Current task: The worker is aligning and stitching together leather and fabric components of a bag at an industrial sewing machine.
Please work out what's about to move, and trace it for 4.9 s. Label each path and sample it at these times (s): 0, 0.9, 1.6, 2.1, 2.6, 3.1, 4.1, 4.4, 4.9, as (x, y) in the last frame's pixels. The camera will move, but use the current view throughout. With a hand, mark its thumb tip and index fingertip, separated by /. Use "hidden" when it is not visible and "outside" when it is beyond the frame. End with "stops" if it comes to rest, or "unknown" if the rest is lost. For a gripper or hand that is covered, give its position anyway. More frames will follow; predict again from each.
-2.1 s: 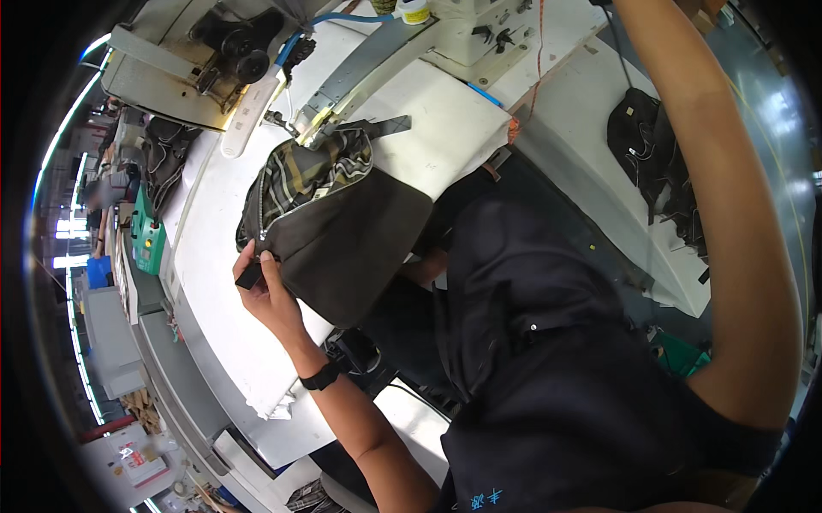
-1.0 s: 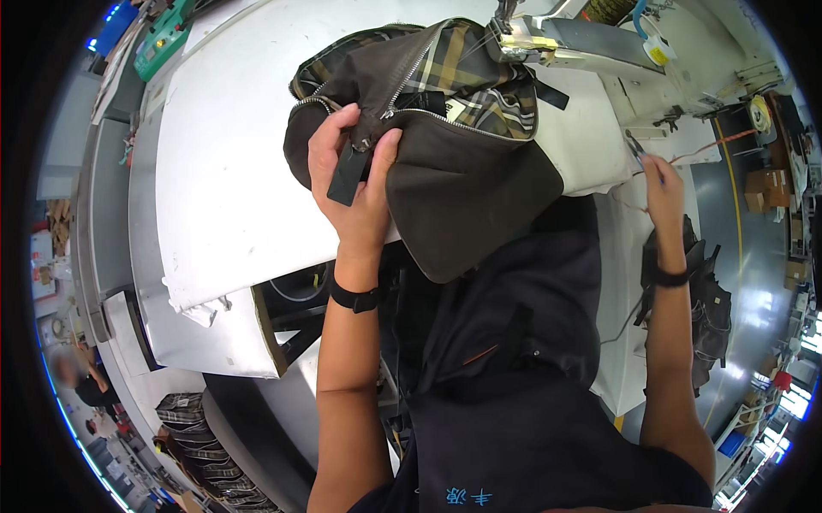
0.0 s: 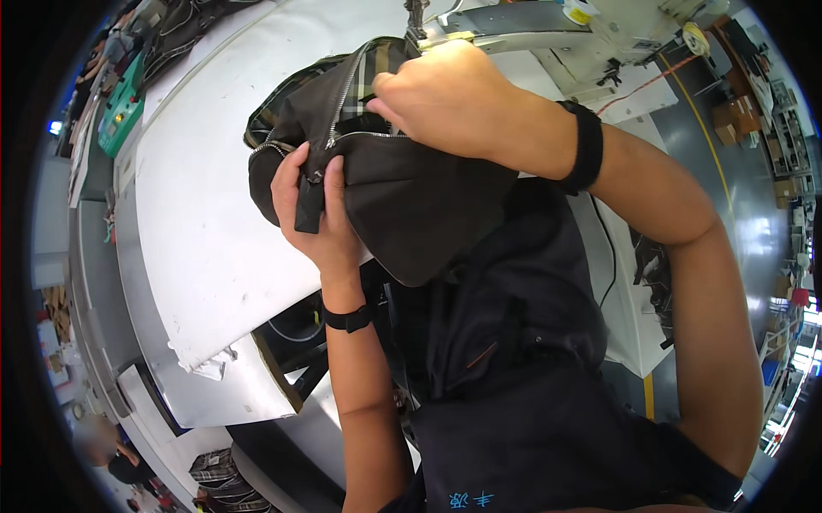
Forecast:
dark brown zippered bag with plaid lining: (385, 160) (327, 232) (303, 273) (329, 295) (338, 303) (333, 306) (345, 305) (374, 295) (375, 276)
blue-handled thread snips: (509, 101) (568, 101) (577, 113) stops
left hand: (338, 161)/(310, 148) (190, 242)/(216, 276) (167, 254)/(180, 268) (226, 224)/(191, 183) (188, 208)/(224, 199) (188, 207)/(233, 204) (183, 217)/(233, 202) (221, 176)/(269, 172) (254, 143)/(286, 154)
right hand: (391, 111)/(418, 100) (568, 106)/(564, 87) (389, 211)/(380, 185) (454, 287)/(456, 267) (459, 303)/(462, 285) (469, 301)/(470, 288) (461, 311)/(462, 300) (351, 276)/(379, 264) (430, 274)/(461, 277)

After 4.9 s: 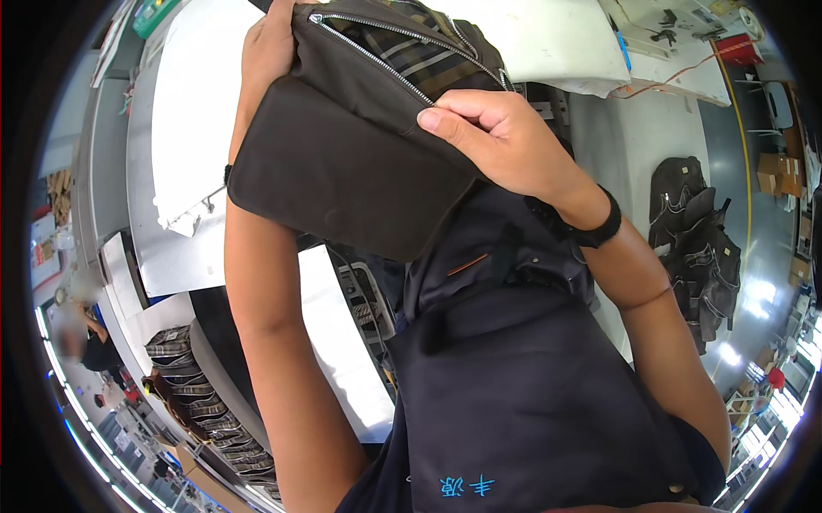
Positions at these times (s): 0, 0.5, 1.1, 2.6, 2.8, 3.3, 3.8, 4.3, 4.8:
dark brown zippered bag with plaid lining: (370, 126) (372, 127) (374, 118) (374, 126) (380, 132) (334, 115) (340, 102) stops
left hand: outside/(316, 10) outside/(310, 2) outside/(328, 16) outside/(326, 18) (291, 3)/(311, 23) (191, 5)/(232, 24) (206, 13)/(249, 22) (210, 19)/(259, 25) (208, 6)/(170, 12)
right hand: (426, 122)/(461, 142) (433, 133)/(458, 148) (439, 156)/(438, 147) (322, 22)/(321, 14) (312, 24)/(316, 15) (426, 66)/(433, 56) (522, 128)/(535, 126) (513, 137)/(512, 121) (508, 121)/(500, 143)

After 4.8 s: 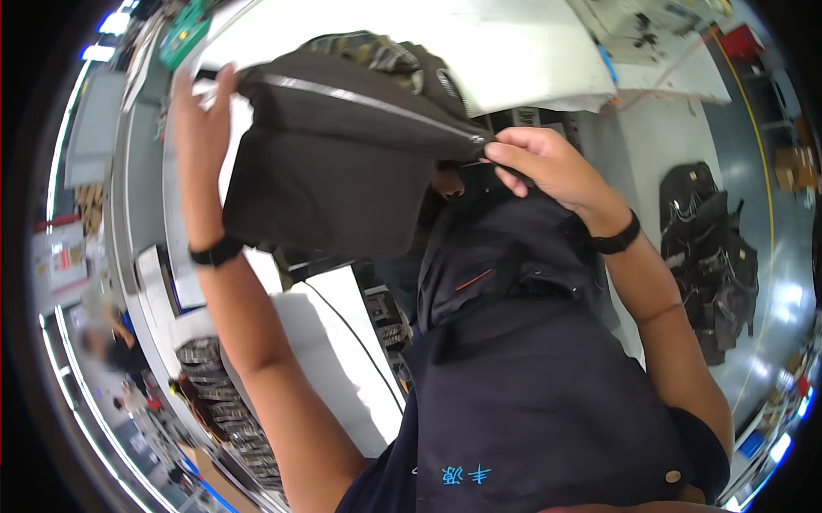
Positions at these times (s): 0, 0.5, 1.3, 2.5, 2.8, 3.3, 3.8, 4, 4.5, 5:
dark brown zippered bag with plaid lining: (349, 144) (331, 123) (322, 129) (361, 127) (371, 123) (407, 118) (397, 116) (393, 118) (399, 114) (413, 117)
left hand: (235, 59)/(201, 59) (440, 158)/(448, 143) (455, 163)/(439, 159) (248, 72)/(215, 56) (286, 63)/(241, 68) (343, 42)/(306, 30) (347, 36)/(316, 28) (321, 39)/(300, 34) (380, 122)/(375, 100) (367, 114)/(375, 116)
right hand: (493, 146)/(491, 166) (484, 145)/(482, 171) (485, 154)/(476, 177) (512, 161)/(497, 184) (547, 185)/(538, 192) (593, 244)/(604, 239) (445, 134)/(444, 105) (414, 109)/(417, 101) (415, 110)/(414, 99) (425, 166)/(401, 139)

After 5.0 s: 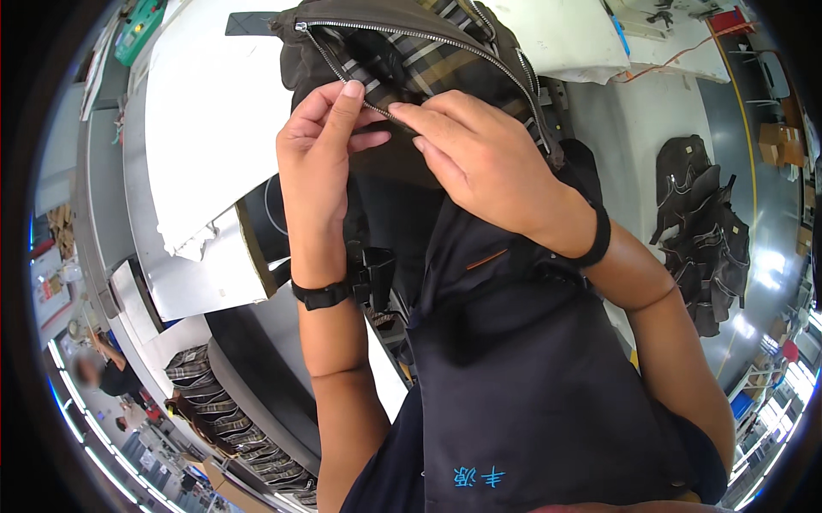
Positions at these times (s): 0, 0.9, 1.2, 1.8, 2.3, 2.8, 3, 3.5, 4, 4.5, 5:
dark brown zippered bag with plaid lining: (414, 87) (419, 93) (422, 84) (418, 88) (422, 168) (387, 100) (422, 96) (435, 97) (432, 88) (433, 93) (441, 93)
left hand: (355, 84)/(363, 86) (349, 91)/(363, 85) (384, 99)/(380, 82) (377, 104)/(380, 88) (337, 75)/(335, 93) outside outside/(339, 3) outside/(361, 12) outside/(354, 1) outside/(356, 9) outside/(354, 1)
right hand: (429, 146)/(400, 115) (443, 151)/(405, 126) (428, 125)/(405, 90) (413, 109)/(398, 77) (448, 180)/(423, 176) (376, 11)/(391, 34) (431, 45)/(450, 68) (542, 48)/(539, 48) (439, 36)/(438, 29) (429, 30)/(434, 27) (529, 98)/(521, 94)

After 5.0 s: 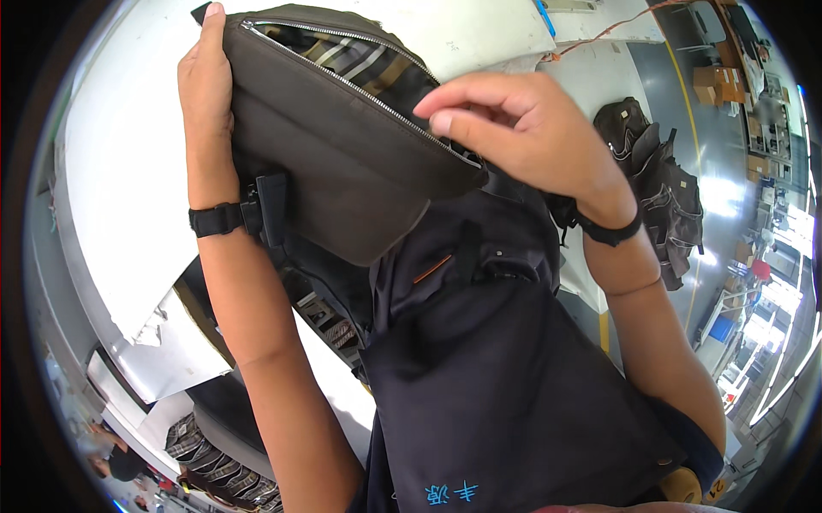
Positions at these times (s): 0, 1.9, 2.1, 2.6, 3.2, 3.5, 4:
left hand: (219, 9)/(241, 34) (209, 16)/(240, 34) (202, 19)/(240, 34) (203, 19)/(239, 38) (202, 19)/(236, 40) (204, 20)/(238, 35) (219, 11)/(237, 57)
right hand: (443, 123)/(433, 115) (448, 149)/(442, 144) (450, 152)/(445, 149) (450, 151)/(445, 148) (448, 149)/(444, 144) (446, 149)/(443, 144) (415, 147)/(422, 140)

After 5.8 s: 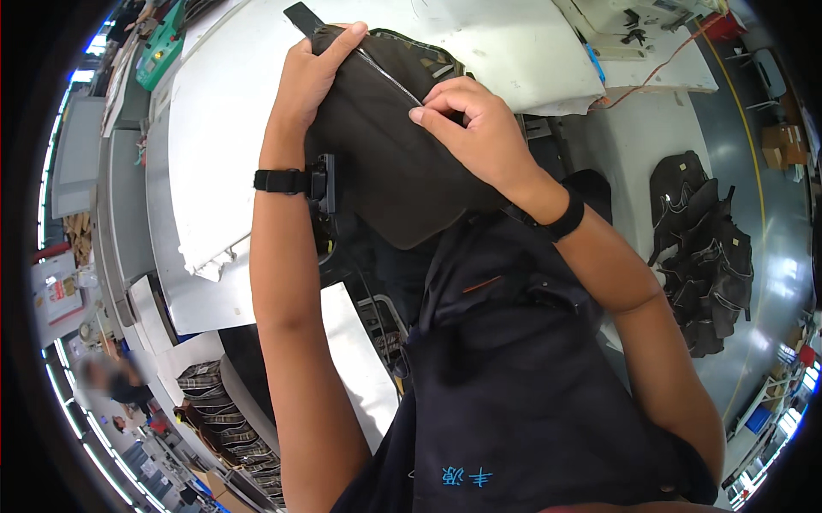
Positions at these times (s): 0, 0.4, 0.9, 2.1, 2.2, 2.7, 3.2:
dark brown zippered bag with plaid lining: (401, 135) (404, 137) (408, 141) (410, 146) (413, 145) (414, 146) (400, 144)
left hand: (360, 26)/(363, 35) (357, 33)/(365, 43) (342, 35)/(352, 49) (315, 48)/(344, 56) (316, 47)/(345, 53) (323, 42)/(349, 47) (311, 48)/(343, 52)
right hand: (418, 116)/(428, 118) (445, 136)/(454, 133) (489, 201)/(491, 192) (521, 263)/(517, 262) (523, 264)/(519, 265) (563, 262)/(561, 251) (459, 189)/(461, 161)

